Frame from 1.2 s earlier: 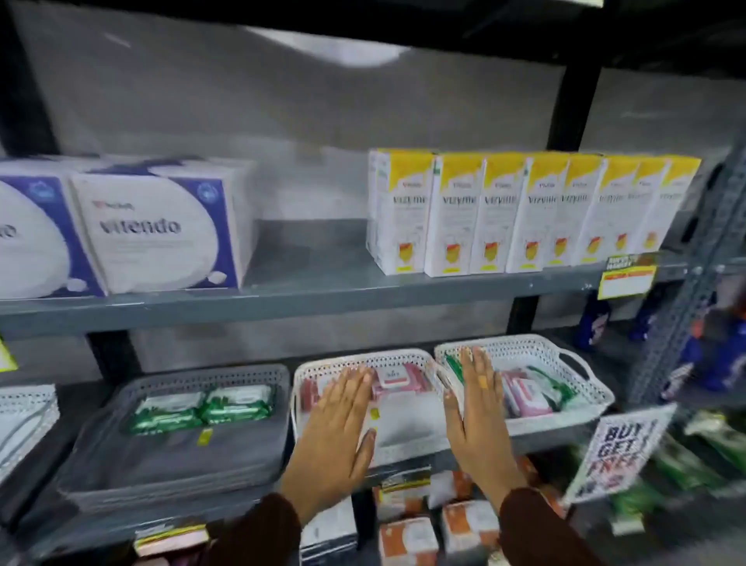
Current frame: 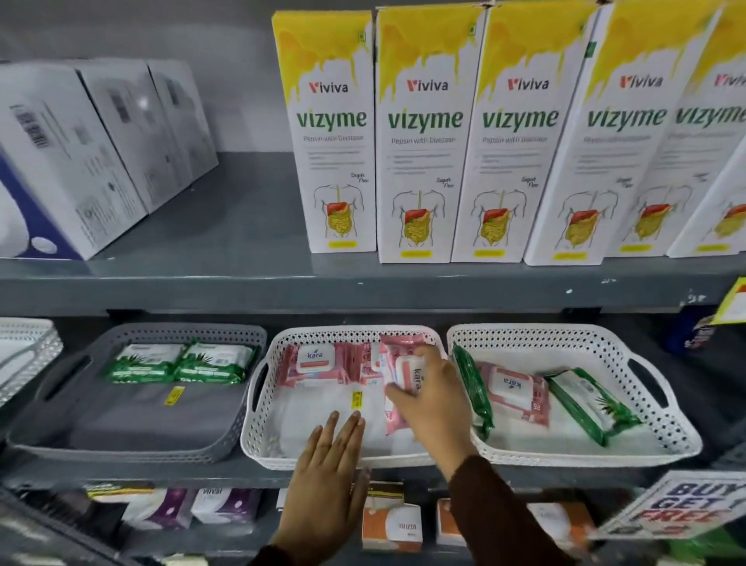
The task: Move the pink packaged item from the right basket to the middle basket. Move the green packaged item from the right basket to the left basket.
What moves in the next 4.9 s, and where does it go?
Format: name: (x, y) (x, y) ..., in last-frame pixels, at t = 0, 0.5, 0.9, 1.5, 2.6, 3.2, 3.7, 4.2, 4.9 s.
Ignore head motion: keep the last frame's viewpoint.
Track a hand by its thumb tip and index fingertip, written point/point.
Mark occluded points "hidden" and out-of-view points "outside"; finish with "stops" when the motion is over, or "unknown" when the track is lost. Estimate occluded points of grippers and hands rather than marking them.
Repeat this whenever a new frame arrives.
pink Kara wipes pack: (513, 391) (512, 395) (512, 397) (347, 381) (324, 396) stops
green and white wipes pack: (472, 390) (472, 390) (472, 390) (472, 390) (494, 373) (213, 369) (198, 380) (208, 383) (208, 383)
green and white wipes pack: (592, 404) (592, 404) (592, 404) (592, 404) (592, 404) (592, 404) (592, 404) (592, 404) (539, 394)
left hand: (366, 469)/(361, 421) (408, 475)/(392, 427) (417, 477)/(405, 427) (300, 475)/(291, 423) (351, 471)/(338, 426) (163, 451)/(161, 419) (174, 448)/(177, 417) (403, 474)/(399, 430) (437, 470)/(426, 430)
right hand: (384, 386)/(412, 356) (491, 356)/(490, 333) (514, 413)/(522, 388) (332, 393)/(363, 361) (493, 385)/(499, 383) (212, 380)/(190, 369) (212, 390)/(206, 371) (493, 392)/(486, 375) (531, 410)/(567, 394)

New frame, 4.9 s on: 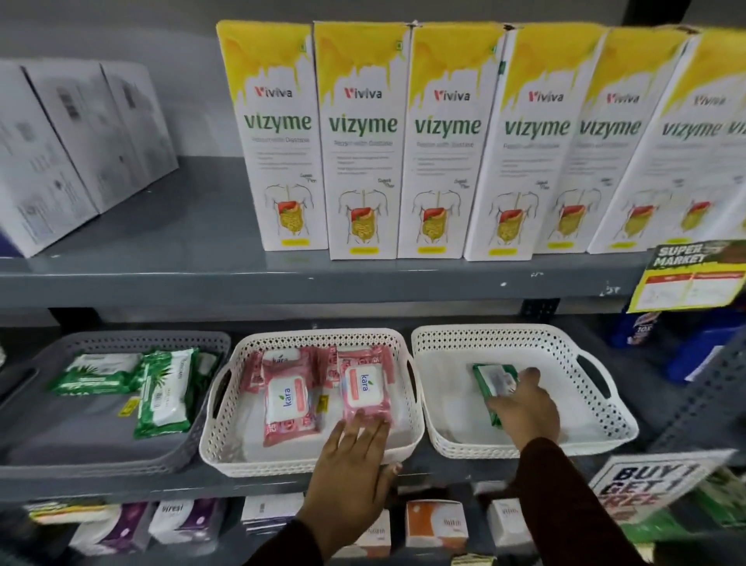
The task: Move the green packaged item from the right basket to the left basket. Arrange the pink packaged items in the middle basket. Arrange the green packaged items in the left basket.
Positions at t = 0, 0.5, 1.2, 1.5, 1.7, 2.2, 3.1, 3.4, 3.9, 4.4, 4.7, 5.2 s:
pink Kara wipes pack: (365, 387) (365, 387) (365, 387) (365, 387) (357, 386) (365, 412) (353, 399) stops
pink Kara wipes pack: (288, 399) (288, 399) (288, 399) (288, 399) (283, 399) (285, 414) (273, 407) stops
green and white wipes pack: (167, 391) (167, 391) (167, 391) (167, 391) (167, 391) (167, 391) (167, 391) (164, 395) (173, 400) (160, 410) (150, 410) (144, 409)
green and white wipes pack: (498, 390) (317, 347) (89, 392) (90, 403) (90, 403) (90, 403) (90, 403) (99, 400) (94, 402) (78, 413) (74, 414) (65, 411)
left hand: (396, 464)/(387, 427) (199, 455)/(192, 423) (17, 450)/(35, 464) (125, 418)/(107, 445) (245, 395)/(241, 396) (275, 416)/(281, 388) (160, 389)/(175, 379) (43, 396)/(65, 374) (90, 422)/(71, 377) (34, 426)/(91, 379) (51, 429)/(92, 379) (105, 416)/(130, 377)
right hand: (488, 404)/(520, 387) (285, 383)/(313, 340) (60, 407)/(91, 395) (242, 385)/(235, 369) (335, 379)/(351, 373) (364, 426)/(342, 383) (296, 390)/(291, 381) (134, 398)/(165, 374) (149, 423)/(176, 373) (145, 426)/(137, 382) (106, 435)/(121, 380) (159, 393)/(176, 353)

